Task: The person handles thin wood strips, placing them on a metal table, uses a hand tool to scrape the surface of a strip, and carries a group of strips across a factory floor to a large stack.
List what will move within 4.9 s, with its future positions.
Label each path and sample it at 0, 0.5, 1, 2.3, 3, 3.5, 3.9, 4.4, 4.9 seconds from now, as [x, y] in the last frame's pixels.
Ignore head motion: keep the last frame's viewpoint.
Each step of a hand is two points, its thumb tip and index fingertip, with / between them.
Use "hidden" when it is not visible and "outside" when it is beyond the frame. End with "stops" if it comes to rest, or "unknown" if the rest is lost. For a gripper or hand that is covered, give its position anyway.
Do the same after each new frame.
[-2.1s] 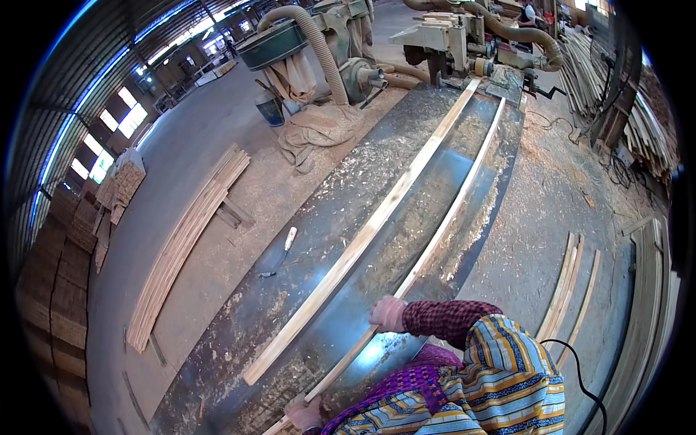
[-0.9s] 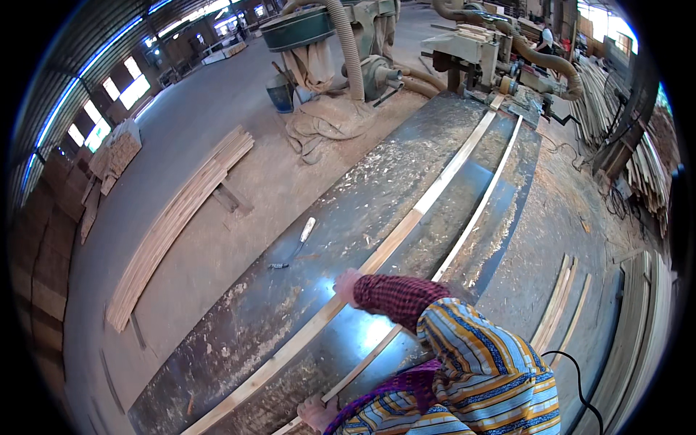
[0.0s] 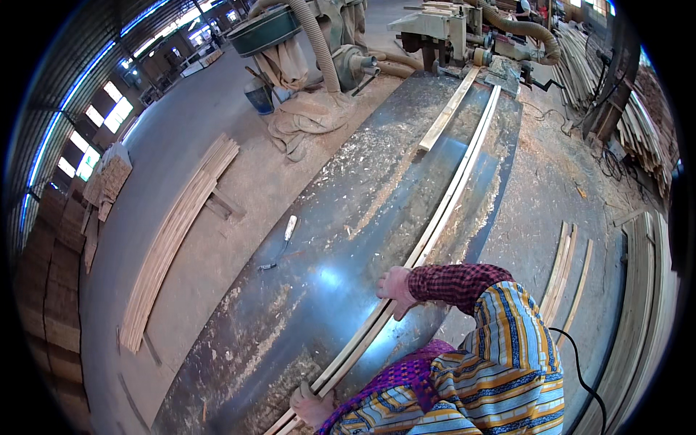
bundle of thin wood strips: [411, 266] [400, 275] [334, 365] [339, 359] [416, 274] [419, 268] [416, 260] [384, 300] [342, 358]
thin wood strip: [449, 110] [449, 110] [449, 110] [449, 110] [367, 241] [352, 273] [388, 266] [374, 301] [333, 361]
left hand: [330, 390]/[309, 386] [328, 398]/[309, 393] [337, 380]/[311, 372] [330, 379]/[312, 373] [337, 389]/[317, 385] [337, 389]/[319, 383] [332, 387]/[313, 379] [334, 387]/[311, 378] [340, 379]/[316, 373]
right hand: [394, 314]/[388, 295] [389, 320]/[379, 301] [394, 306]/[379, 285] [375, 309]/[373, 306] [368, 235]/[360, 225] [337, 326]/[333, 319] [364, 318]/[367, 303] [393, 315]/[379, 293] [406, 305]/[384, 284]

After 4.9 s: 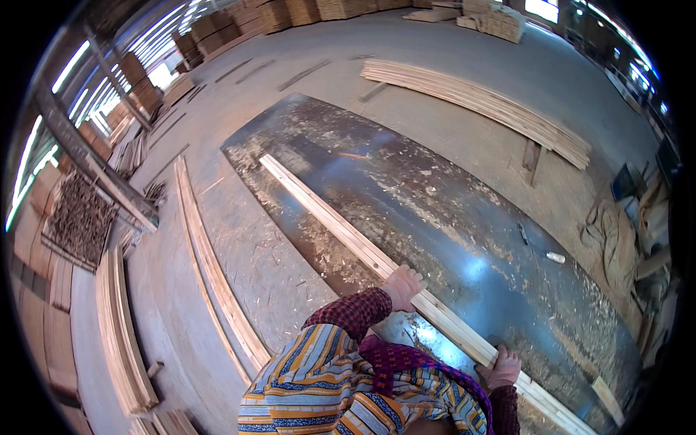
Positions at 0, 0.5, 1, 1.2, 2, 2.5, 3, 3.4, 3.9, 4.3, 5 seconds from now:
bundle of thin wood strips: [433, 310] [423, 304] [399, 277] [399, 272] [445, 319] [499, 374] [486, 367] [495, 373] [503, 363] [461, 328] [449, 318]
thin wood strip: [436, 304] [441, 291] [419, 256] [420, 257] [450, 311] hidden hidden hidden hidden hidden hidden
thin wood strip: [608, 400] [608, 400] [608, 400] [608, 400] [608, 400] [548, 332] [542, 325] [536, 342] [543, 367] hidden hidden
left hand: [412, 309]/[418, 285] [416, 310]/[430, 281] [415, 310]/[423, 291] [418, 309]/[422, 291] [416, 311]/[423, 290] [406, 307]/[420, 287] [406, 307]/[413, 284] [407, 308]/[418, 284] [418, 306]/[434, 282] stops
right hand: [477, 370]/[500, 349] [491, 344]/[509, 330] [474, 318]/[483, 309] [473, 307]/[478, 305] [481, 340]/[483, 336] [532, 345]/[541, 339] [518, 331]/[520, 322] [450, 303]/[453, 300] [475, 323]/[475, 330] [483, 321]/[483, 329] [491, 323]/[489, 332]

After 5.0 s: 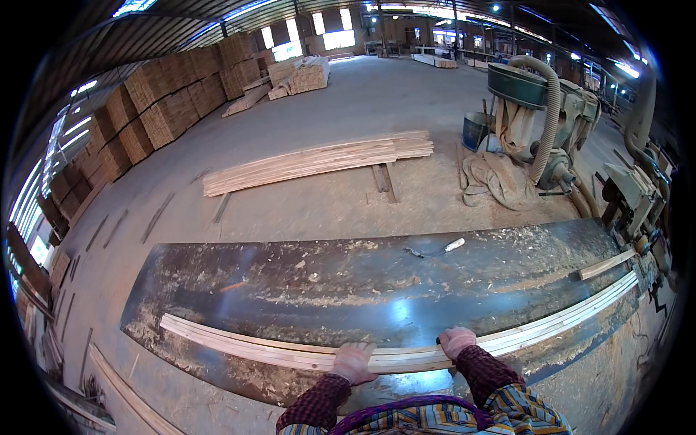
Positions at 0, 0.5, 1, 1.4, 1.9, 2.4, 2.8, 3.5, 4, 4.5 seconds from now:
bundle of thin wood strips: [405, 359] [404, 359] [403, 359] [404, 359] [404, 360] [472, 343] [467, 347] [467, 350] [439, 355] [438, 353]
thin wood strip: [607, 264] [607, 264] [607, 264] [607, 264] [607, 264] [607, 264] [489, 292] [464, 315] [466, 326] [470, 329]
left hand: [377, 373]/[373, 347] [378, 373]/[374, 346] [380, 374]/[375, 343] [380, 374]/[375, 345] [379, 373]/[373, 345] [367, 375]/[360, 343] [367, 375]/[362, 345] [365, 376]/[359, 346] [365, 374]/[363, 340] [367, 375]/[362, 333]
right hand: [442, 334]/[446, 339] [443, 334]/[449, 338] [444, 334]/[450, 337] [445, 334]/[451, 338] [444, 335]/[449, 339] [431, 333]/[435, 337] [481, 304]/[483, 296] [385, 343]/[385, 339] [435, 334]/[438, 335] [433, 338]/[443, 330]

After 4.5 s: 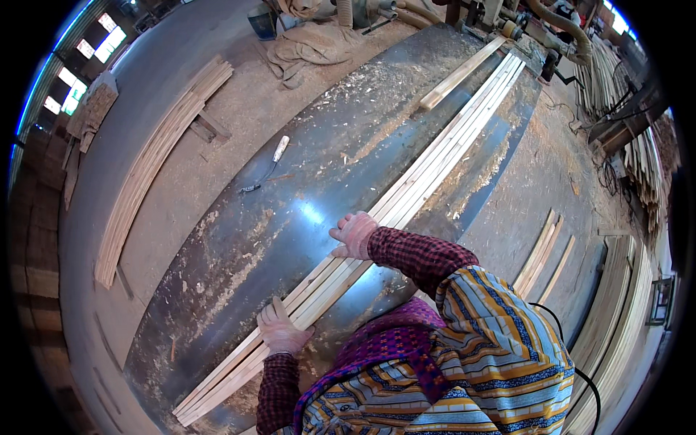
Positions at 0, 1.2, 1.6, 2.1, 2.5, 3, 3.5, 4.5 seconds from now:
bundle of thin wood strips: [353, 261] [322, 309] [364, 270] [391, 243] [382, 253] [381, 238] [338, 294] [396, 238]
thin wood strip: [463, 72] [463, 72] [463, 72] [463, 72] [463, 72] [463, 72] [463, 72] [358, 229]
curved scraping knife: [278, 154] [307, 152] [416, 128] [465, 174] [405, 240] [377, 211] [284, 195] [280, 234]
left hand: [313, 327]/[274, 297] [326, 333]/[293, 303] [315, 337]/[287, 303] [309, 326]/[280, 319] [308, 324]/[280, 318] [311, 334]/[279, 307] [321, 332]/[286, 300] [311, 340]/[279, 312]
right hand: [335, 253]/[340, 235] [314, 156]/[308, 154] [429, 142]/[422, 131] [469, 182]/[466, 177] [413, 252]/[409, 244] [379, 222]/[374, 211] [300, 200]/[296, 188] [322, 277]/[324, 266]

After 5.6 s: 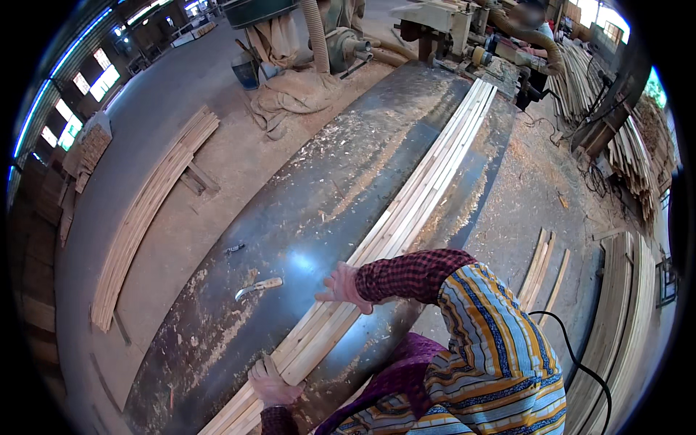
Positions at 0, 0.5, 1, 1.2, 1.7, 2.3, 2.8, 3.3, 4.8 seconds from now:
bundle of thin wood strips: [357, 277] [360, 279] [327, 345] [311, 379] [304, 413] outside outside hidden hidden
left hand: [302, 382]/[265, 355] [280, 396]/[279, 397] [271, 395]/[278, 385] [292, 407]/[289, 393] outside/[303, 425] outside outside unknown
right hand: [371, 308]/[320, 295] [354, 308]/[337, 311] [373, 308]/[359, 301] [388, 270]/[391, 264] [346, 358]/[352, 343] outside outside unknown

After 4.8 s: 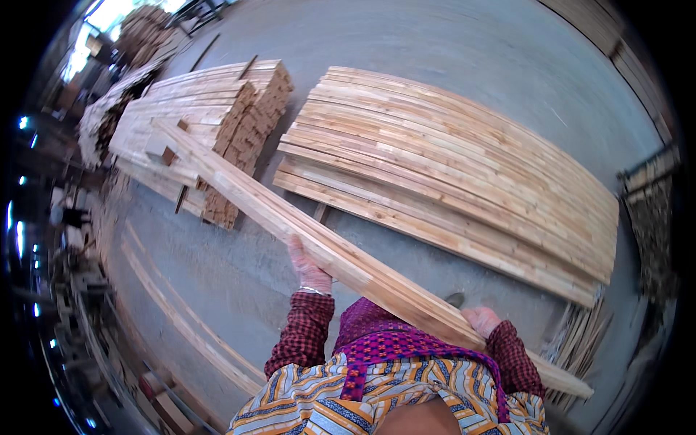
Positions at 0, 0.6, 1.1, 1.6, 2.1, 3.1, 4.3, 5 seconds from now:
bundle of thin wood strips: [364, 277] [392, 294] [401, 278] [396, 269] [414, 289] [375, 197] stops
left hand: [300, 233]/[311, 223] [357, 250]/[357, 243] [384, 234]/[384, 234] [379, 225]/[377, 225] [405, 231]/[404, 236] [424, 248]/[425, 260] [370, 358]/[368, 362] [290, 368]/[295, 365]
right hand: [473, 309]/[472, 316] [504, 322]/[501, 327] [498, 309]/[498, 317] [492, 294]/[492, 301] [492, 310]/[491, 310] [467, 310]/[464, 311] [463, 314]/[464, 314] [317, 310]/[323, 301]

